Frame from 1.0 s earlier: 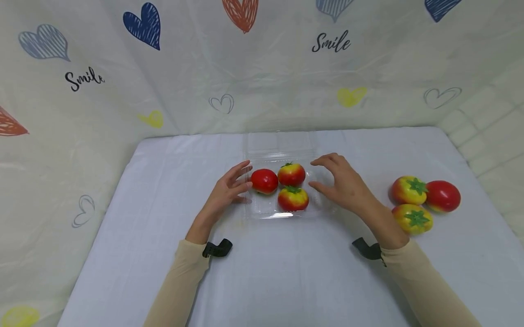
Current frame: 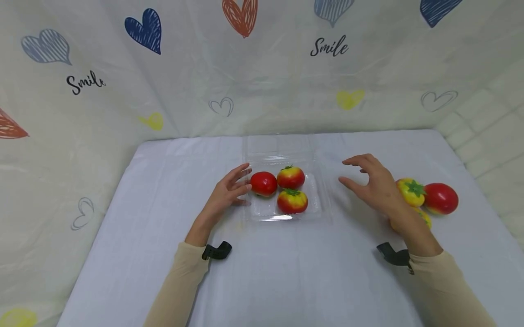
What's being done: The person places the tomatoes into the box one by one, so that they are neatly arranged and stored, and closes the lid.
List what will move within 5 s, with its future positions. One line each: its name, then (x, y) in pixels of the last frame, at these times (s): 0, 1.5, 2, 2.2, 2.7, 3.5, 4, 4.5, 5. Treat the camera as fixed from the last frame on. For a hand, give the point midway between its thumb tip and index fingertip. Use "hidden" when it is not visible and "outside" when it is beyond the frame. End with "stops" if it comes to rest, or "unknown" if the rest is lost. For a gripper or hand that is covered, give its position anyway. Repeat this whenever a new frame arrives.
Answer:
yellow and red tomato with green top: (411, 192) (411, 192) (411, 192) (411, 192) (402, 193) (393, 192) (381, 184) (366, 181) (354, 178)
right hand: (350, 172) (402, 173) (406, 175) (406, 176) (400, 187) (396, 191) (388, 184) (373, 179) (360, 176)

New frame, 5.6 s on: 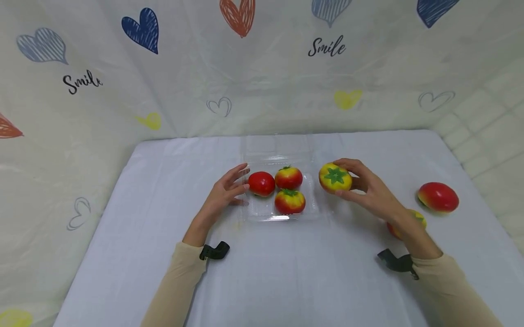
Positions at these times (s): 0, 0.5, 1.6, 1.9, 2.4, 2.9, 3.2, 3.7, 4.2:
yellow and red tomato with green top: (335, 178) (332, 175) (307, 174) (300, 176) (291, 178) (280, 181) (272, 188) (265, 195) (262, 202)
right hand: (343, 176) (337, 175) (314, 174) (310, 175) (301, 178) (291, 180) (283, 188) (273, 196) (267, 202)

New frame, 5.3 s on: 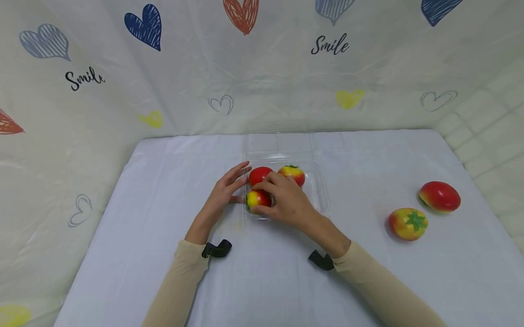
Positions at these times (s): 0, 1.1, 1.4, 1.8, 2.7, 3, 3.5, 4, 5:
right hand: (260, 201) (283, 189) (302, 183) (317, 181) (345, 181) (362, 178) (385, 177) (408, 177) (436, 180)

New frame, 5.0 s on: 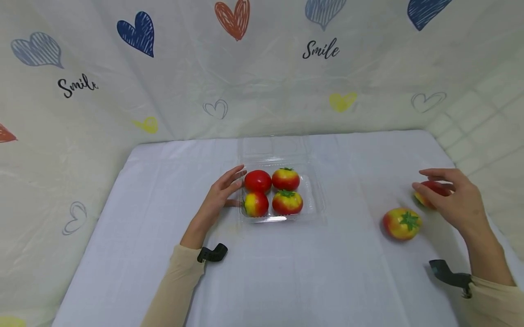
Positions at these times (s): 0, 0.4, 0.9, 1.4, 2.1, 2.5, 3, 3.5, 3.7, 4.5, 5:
mostly red tomato: (431, 193) (431, 193) (430, 196) (427, 196) (416, 183) (404, 181) (390, 178) (375, 179) (367, 181) (339, 187) (326, 189)
right hand: (428, 180) (438, 180) (442, 183) (443, 188) (428, 175) (412, 175) (400, 175) (383, 176) (376, 177) (348, 184) (335, 185)

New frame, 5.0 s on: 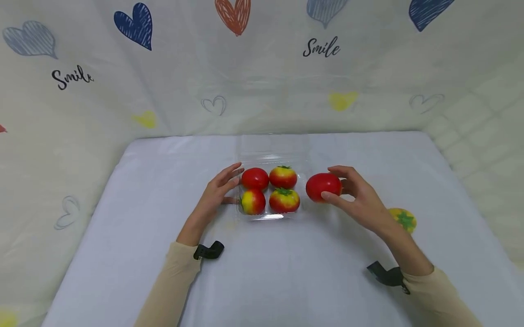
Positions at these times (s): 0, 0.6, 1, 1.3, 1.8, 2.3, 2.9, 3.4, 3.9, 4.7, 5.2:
mostly red tomato: (323, 187) (312, 193) (309, 196) stops
right hand: (332, 184) (313, 192) (308, 197) (310, 195) (310, 198) (314, 195) (336, 185) (353, 184) (380, 188) (406, 213) (404, 223)

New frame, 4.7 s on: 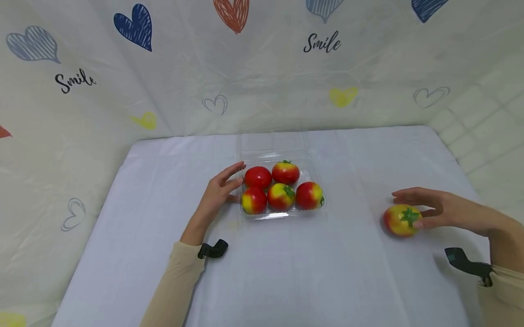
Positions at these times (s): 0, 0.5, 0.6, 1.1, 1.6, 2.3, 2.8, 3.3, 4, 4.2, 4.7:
yellow and red tomato with green top: (402, 220) (402, 224) (402, 225) (394, 213) (379, 194) (367, 179) (356, 174) (335, 174) (326, 169) (323, 170) (315, 167)
right hand: (412, 209) (409, 219) (408, 219) (400, 209) (390, 188) (377, 176) (364, 171) (344, 171) (335, 167) (331, 167) (320, 165)

